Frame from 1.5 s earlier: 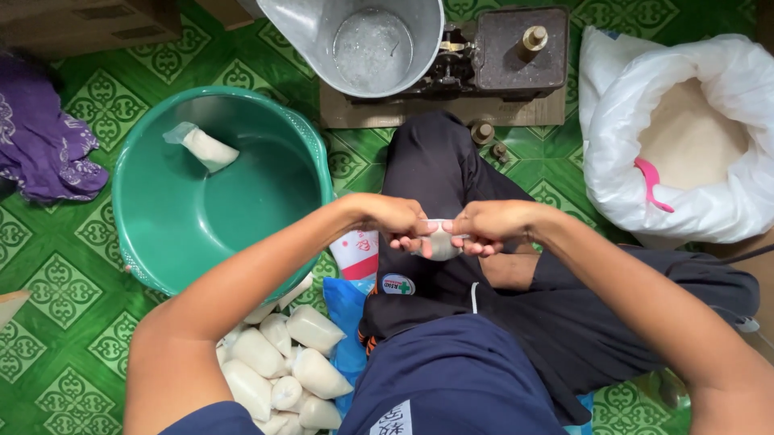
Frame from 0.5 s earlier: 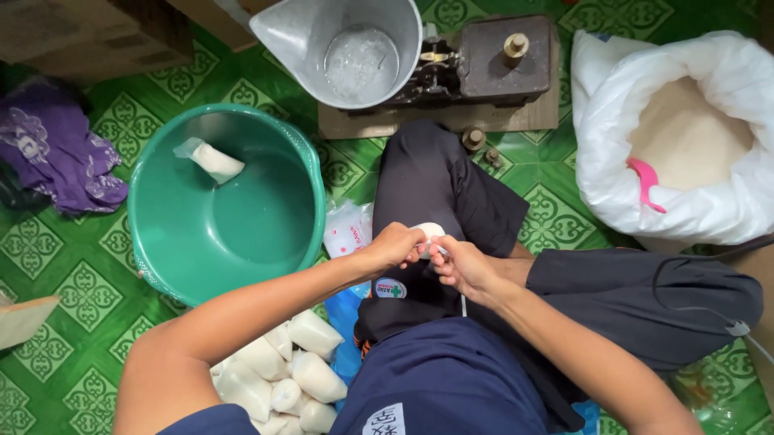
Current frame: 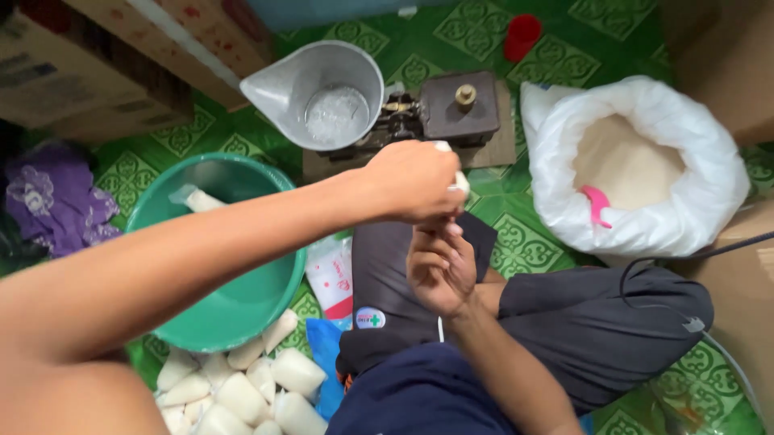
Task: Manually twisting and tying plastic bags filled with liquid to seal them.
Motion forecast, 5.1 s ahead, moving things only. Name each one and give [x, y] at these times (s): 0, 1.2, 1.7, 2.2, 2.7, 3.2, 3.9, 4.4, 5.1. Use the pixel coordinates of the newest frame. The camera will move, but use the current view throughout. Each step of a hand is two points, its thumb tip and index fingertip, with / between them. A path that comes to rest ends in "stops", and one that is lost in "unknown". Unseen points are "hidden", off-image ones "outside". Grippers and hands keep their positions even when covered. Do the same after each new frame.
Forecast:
small plastic bag with white filling: [457, 184] [403, 273] [421, 307] [454, 255] [546, 195] [378, 218] [379, 214] [372, 201] [370, 199]
left hand: [465, 197]/[434, 197] [402, 260]/[362, 274] [410, 269]/[380, 289] [454, 255]/[452, 271] [484, 237]/[455, 229] [369, 226]/[361, 230] [364, 202]/[373, 219] [368, 201]/[363, 195] [373, 200]/[364, 195]
right hand: [448, 216]/[459, 222] [447, 246]/[448, 254] [445, 287]/[468, 302] [469, 253]/[481, 274] [476, 209]/[463, 224] [391, 221]/[411, 226] [392, 196]/[390, 215] [383, 202]/[388, 192] [376, 197]/[369, 190]

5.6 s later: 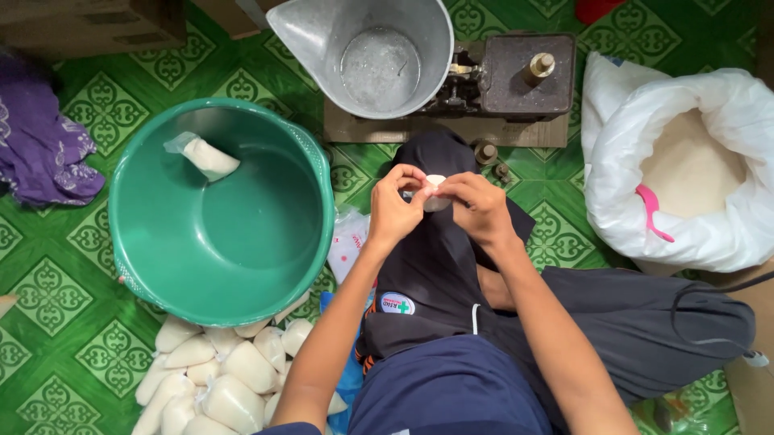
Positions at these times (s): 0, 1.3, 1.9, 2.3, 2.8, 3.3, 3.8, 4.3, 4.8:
small plastic bag with white filling: [435, 193] [434, 201] [433, 197] [437, 200] [442, 209] [441, 209] [441, 213] [440, 208] [436, 200]
left hand: [432, 191]/[424, 181] [417, 189]/[410, 196] [440, 201]/[426, 195] [432, 197]/[418, 208] [439, 198]/[426, 206] [444, 198]/[436, 179] [444, 199]/[435, 157] [434, 201]/[424, 165] [433, 199]/[435, 183]
right hand: [447, 185]/[439, 195] [453, 198]/[460, 206] [443, 200]/[448, 201] [449, 200]/[455, 208] [450, 188]/[449, 202] [443, 196]/[444, 186] [442, 200]/[442, 190] [453, 189]/[441, 199] [440, 200]/[446, 203]

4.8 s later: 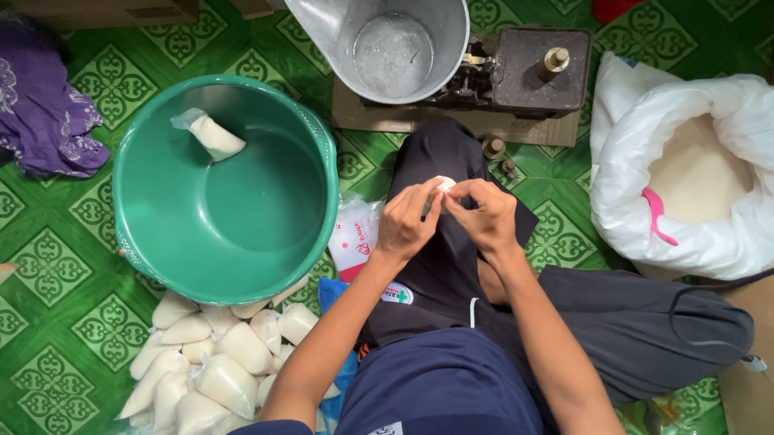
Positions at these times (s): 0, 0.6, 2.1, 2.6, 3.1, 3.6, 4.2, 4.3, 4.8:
small plastic bag with white filling: [443, 193] [436, 200] [386, 252] [224, 336] hidden hidden hidden hidden hidden
small plastic bag with white filling: [214, 137] [214, 137] [214, 137] [214, 137] [214, 137] [224, 152] [199, 151] [211, 150] [369, 263]
left hand: [440, 192]/[443, 176] [440, 193]/[435, 190] [368, 244]/[383, 244] [239, 341]/[213, 341] [176, 341]/[180, 345] [166, 167]/[159, 147] [134, 179]/[134, 168] [124, 186]/[131, 178] [273, 325]/[293, 342]
right hand: [447, 194]/[452, 198] [445, 190]/[451, 198] [455, 187]/[448, 188] [349, 225]/[352, 220] [370, 223]/[370, 220] [503, 233]/[502, 231] [389, 213]/[379, 206] [355, 211]/[345, 203] [343, 341]/[344, 334]

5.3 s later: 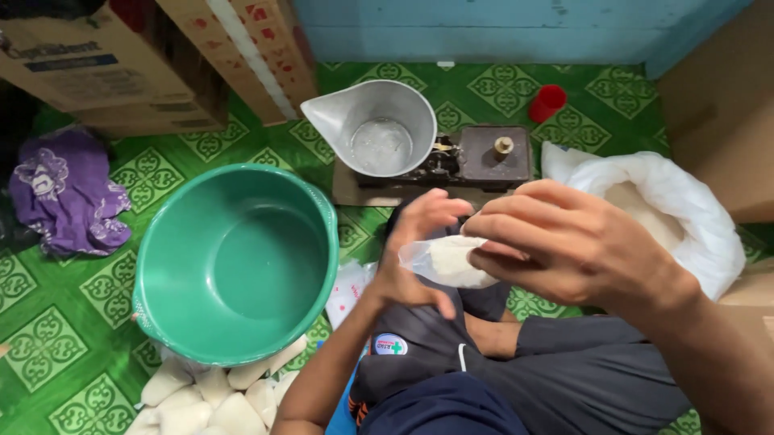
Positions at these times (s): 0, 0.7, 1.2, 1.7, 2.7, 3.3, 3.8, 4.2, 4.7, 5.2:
small plastic bag with white filling: [452, 261] [474, 267] [461, 289] [482, 331] [465, 254] [452, 279] [451, 277] [445, 287] [465, 312] [421, 243]
left hand: [459, 318]/[452, 219] [507, 289]/[507, 249] [501, 308]/[491, 289] [492, 359]/[496, 324] [504, 269]/[480, 230] [494, 310]/[490, 270] [481, 292]/[472, 254] [485, 293]/[465, 280] [485, 324]/[471, 307] [424, 253]/[425, 235]
right hand: [478, 253]/[476, 246] [540, 271]/[534, 225] [472, 243]/[504, 261] [493, 286]/[545, 277] [485, 256]/[452, 237] [471, 263]/[456, 265] [495, 267]/[503, 257] [455, 245]/[483, 256] [483, 262]/[521, 258] [425, 234]/[441, 237]

